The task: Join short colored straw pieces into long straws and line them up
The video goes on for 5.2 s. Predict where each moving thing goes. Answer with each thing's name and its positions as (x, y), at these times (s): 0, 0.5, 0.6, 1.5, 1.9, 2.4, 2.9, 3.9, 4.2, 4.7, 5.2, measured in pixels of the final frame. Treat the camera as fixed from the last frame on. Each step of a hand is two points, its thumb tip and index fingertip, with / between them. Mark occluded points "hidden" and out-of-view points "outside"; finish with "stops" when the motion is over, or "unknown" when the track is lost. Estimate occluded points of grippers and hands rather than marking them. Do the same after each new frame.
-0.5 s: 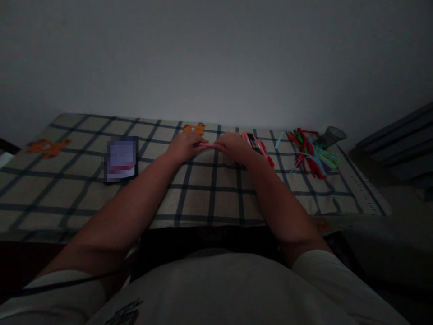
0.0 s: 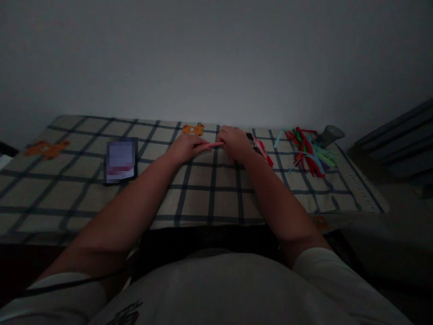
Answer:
right hand: (221, 139)/(216, 143) (212, 143)/(215, 145) (212, 143)/(215, 145) (215, 143)/(216, 145) stops

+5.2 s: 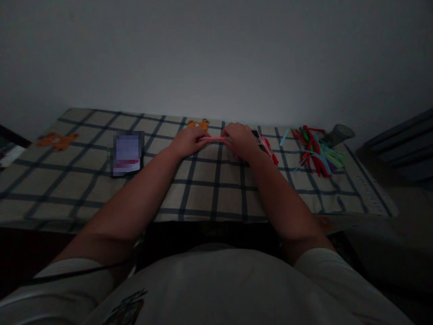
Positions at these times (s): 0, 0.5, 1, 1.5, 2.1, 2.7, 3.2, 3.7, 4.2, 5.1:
pink straw piece: (216, 139) (216, 139) (218, 136) (224, 128) (226, 125) (223, 132) (219, 139) (221, 142) (219, 141) hidden
white straw piece: (204, 139) (205, 139) (206, 138) (206, 134) (206, 132) (204, 129) (204, 134) (207, 138) stops
left hand: (213, 141)/(210, 140) (212, 141)/(209, 139) (208, 140)/(207, 140) (205, 136)/(205, 136) (204, 135)/(206, 131) (201, 133)/(202, 130) (203, 137)/(204, 135) (206, 139)/(207, 139) stops
right hand: (220, 137)/(222, 137) (221, 137)/(221, 139) (222, 134)/(223, 135) (227, 124)/(226, 126) (229, 124)/(227, 123) (226, 130)/(224, 132) (221, 138)/(223, 142) (217, 138)/(224, 142) (218, 138)/(220, 139) (217, 139)/(220, 139)

